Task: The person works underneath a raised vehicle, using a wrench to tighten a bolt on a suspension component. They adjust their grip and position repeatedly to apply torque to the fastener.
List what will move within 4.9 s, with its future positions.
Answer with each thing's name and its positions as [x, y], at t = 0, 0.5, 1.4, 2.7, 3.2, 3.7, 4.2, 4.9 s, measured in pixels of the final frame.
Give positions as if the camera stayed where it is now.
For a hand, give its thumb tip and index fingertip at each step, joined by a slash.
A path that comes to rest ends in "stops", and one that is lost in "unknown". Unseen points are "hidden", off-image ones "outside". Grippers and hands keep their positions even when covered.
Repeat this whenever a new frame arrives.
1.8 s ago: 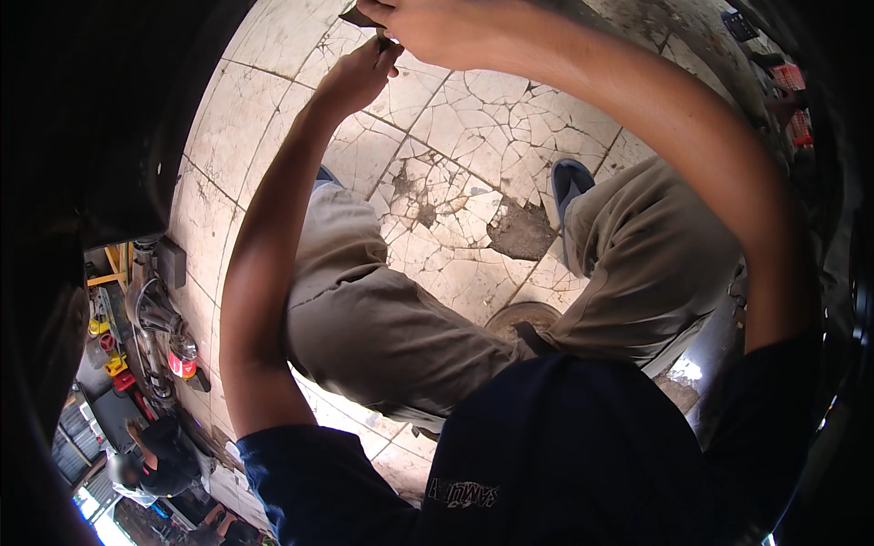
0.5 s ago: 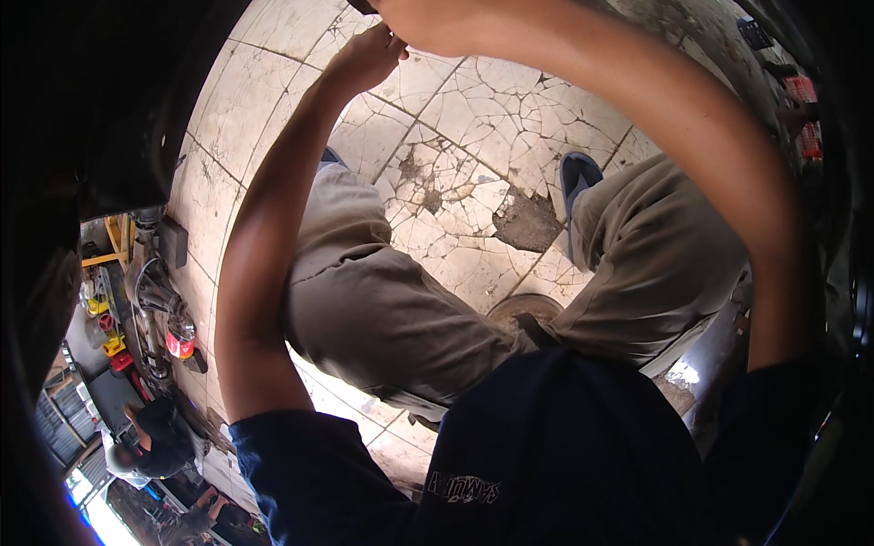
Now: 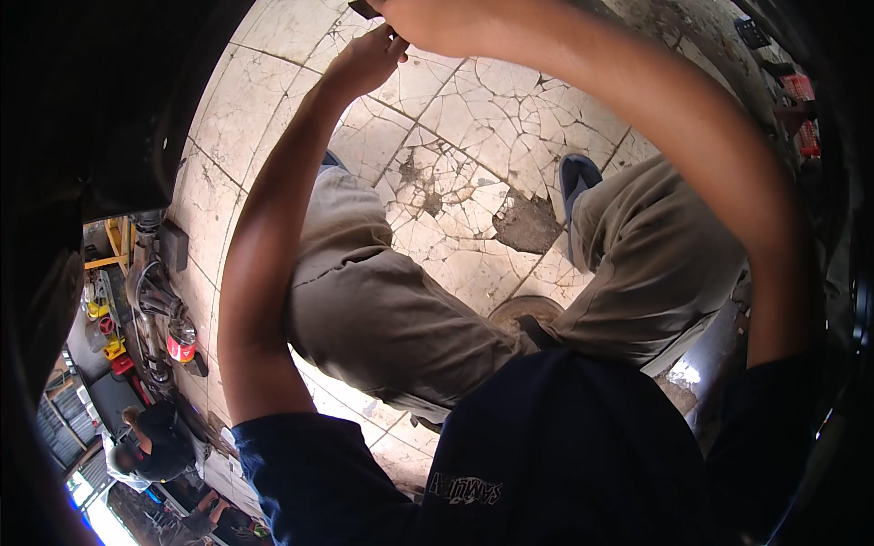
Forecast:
left hand: [406, 38]/[402, 41] [409, 39]/[401, 45] [406, 42]/[400, 46] [407, 38]/[399, 42] [411, 42]/[399, 42] [384, 55]/[387, 43] [389, 58]/[401, 39] [404, 55]/[420, 34]
right hand: [402, 18]/outside [397, 18]/[390, 1] [398, 21]/[394, 1] [409, 24]/outside [411, 34]/[410, 11] unknown

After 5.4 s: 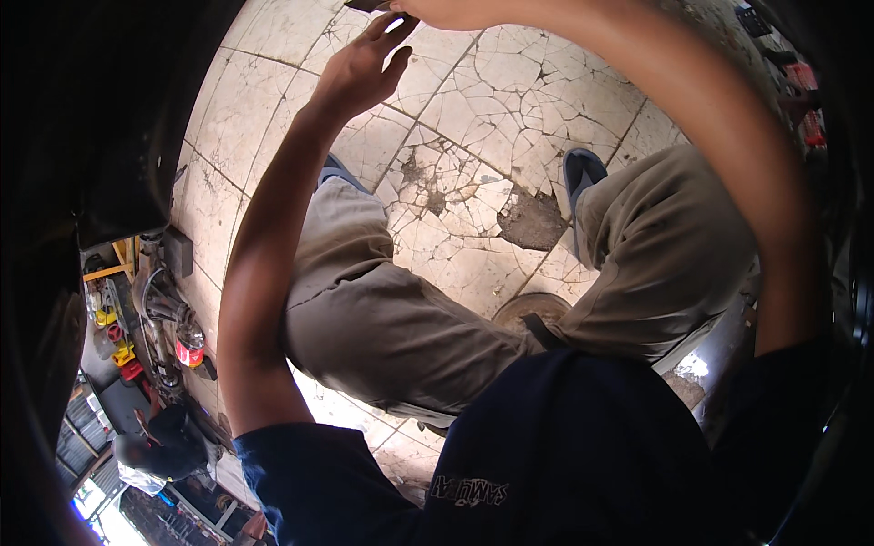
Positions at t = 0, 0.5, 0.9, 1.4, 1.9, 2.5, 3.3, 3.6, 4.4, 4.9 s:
dark folded sandpaper piece: [363, 4] [361, 11] [359, 6] [357, 11] [362, 2] [360, 0] outside outside outside outside
left hand: [406, 51]/[417, 25] [390, 62]/[411, 27] [396, 77]/[400, 41] [394, 79]/[397, 45] [395, 77]/[389, 63] [394, 78]/[386, 65] [394, 82]/[401, 40] [396, 81]/[404, 35] [394, 82]/[400, 38] [396, 79]/[398, 40]
right hand: [418, 12]/outside [400, 17]/outside [399, 48]/outside [394, 40]/outside [401, 33]/outside [411, 28]/[396, 0] [424, 6]/outside [420, 10]/outside [416, 13]/outside [422, 8]/outside

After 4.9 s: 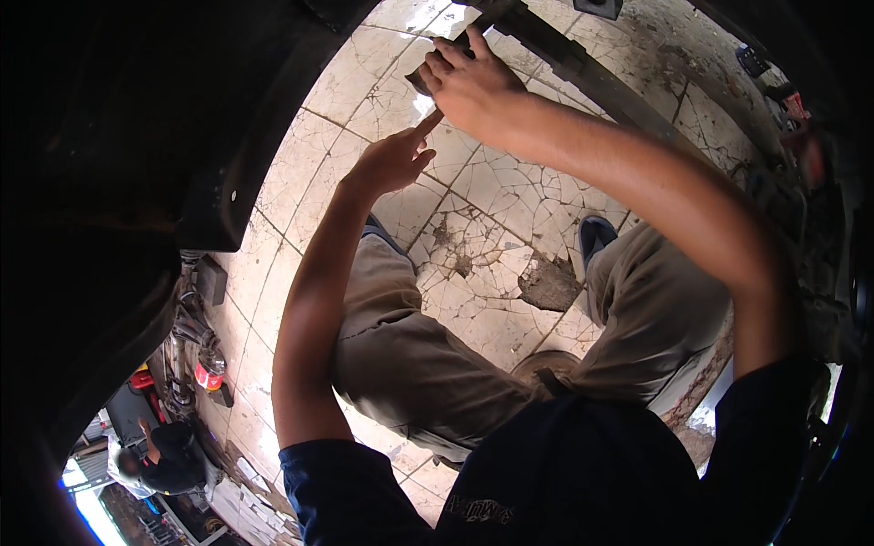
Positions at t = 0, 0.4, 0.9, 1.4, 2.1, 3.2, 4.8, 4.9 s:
dark folded sandpaper piece: [421, 78] [409, 88] [413, 76] [404, 93] [410, 84] [404, 94] [408, 84] [409, 82]
left hand: [432, 154]/[434, 119] [426, 155]/[436, 112] [431, 154]/[432, 126] [428, 156]/[428, 124] [429, 155]/[438, 112] [438, 140]/[440, 118] [438, 133]/[439, 126] [438, 132]/[438, 126]
right hand: [455, 95]/[429, 62] [450, 101]/[420, 75] [450, 97]/[422, 65] [447, 109]/[410, 78] [454, 101]/[419, 70] [452, 107]/[414, 83] [447, 108]/[414, 78] [448, 104]/[416, 75]

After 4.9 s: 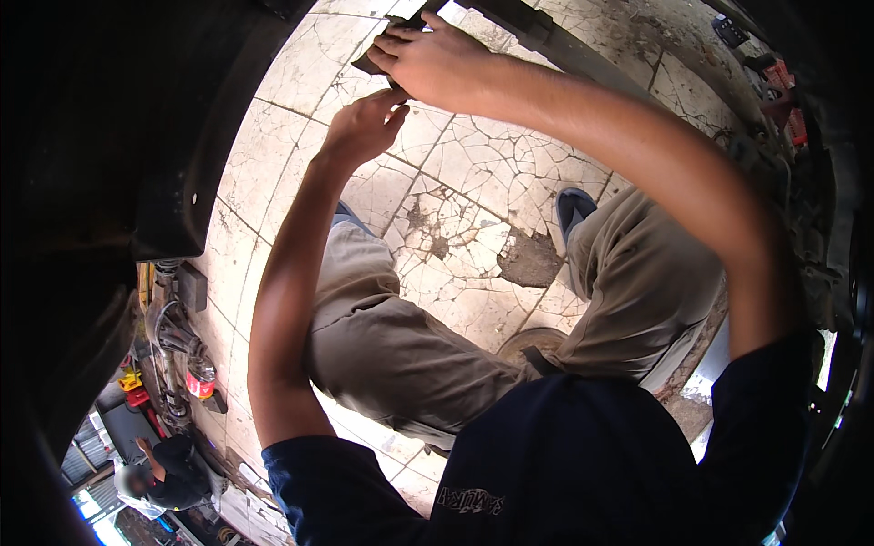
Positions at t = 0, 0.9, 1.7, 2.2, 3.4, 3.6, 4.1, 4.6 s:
dark folded sandpaper piece: [367, 61] [366, 59] [366, 64] [356, 80] [364, 66] [362, 70] [367, 71] [367, 63]

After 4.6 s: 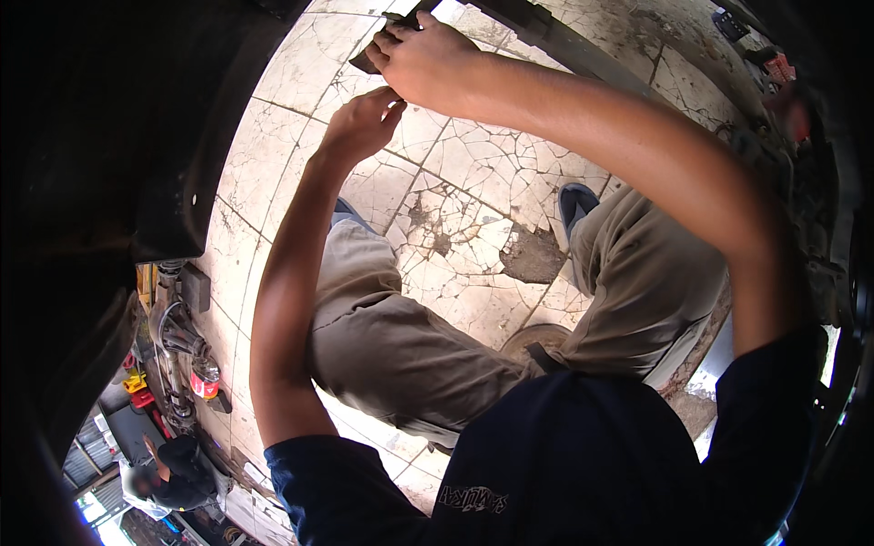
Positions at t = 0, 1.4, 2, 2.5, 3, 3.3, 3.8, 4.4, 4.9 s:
right hand: [419, 84]/[385, 49] [408, 87]/[372, 54] [414, 89]/[378, 52] [411, 93]/[376, 58] [412, 92]/[377, 60] [416, 91]/[373, 58] stops

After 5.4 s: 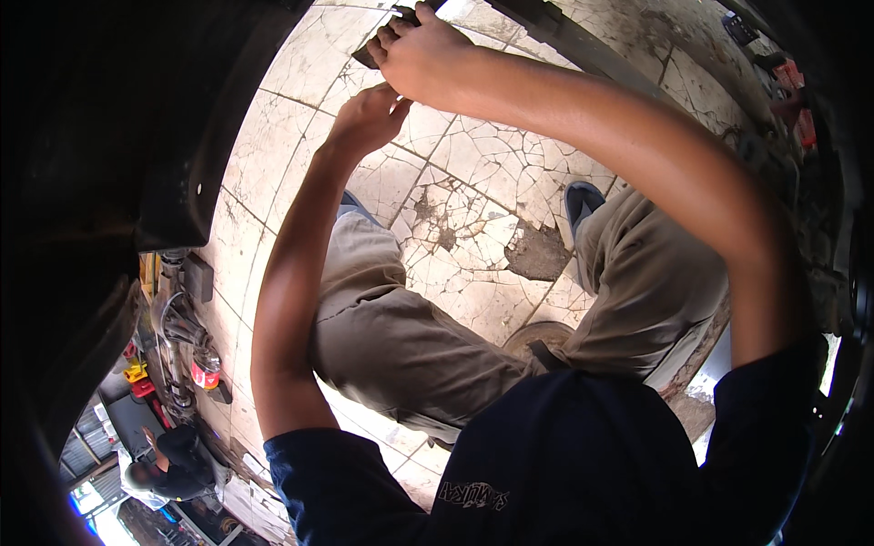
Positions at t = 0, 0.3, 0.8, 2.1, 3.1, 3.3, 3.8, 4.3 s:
dark folded sandpaper piece: [367, 53] [366, 55] [364, 72] [375, 53] [371, 65] [373, 51] [369, 58] [365, 69]

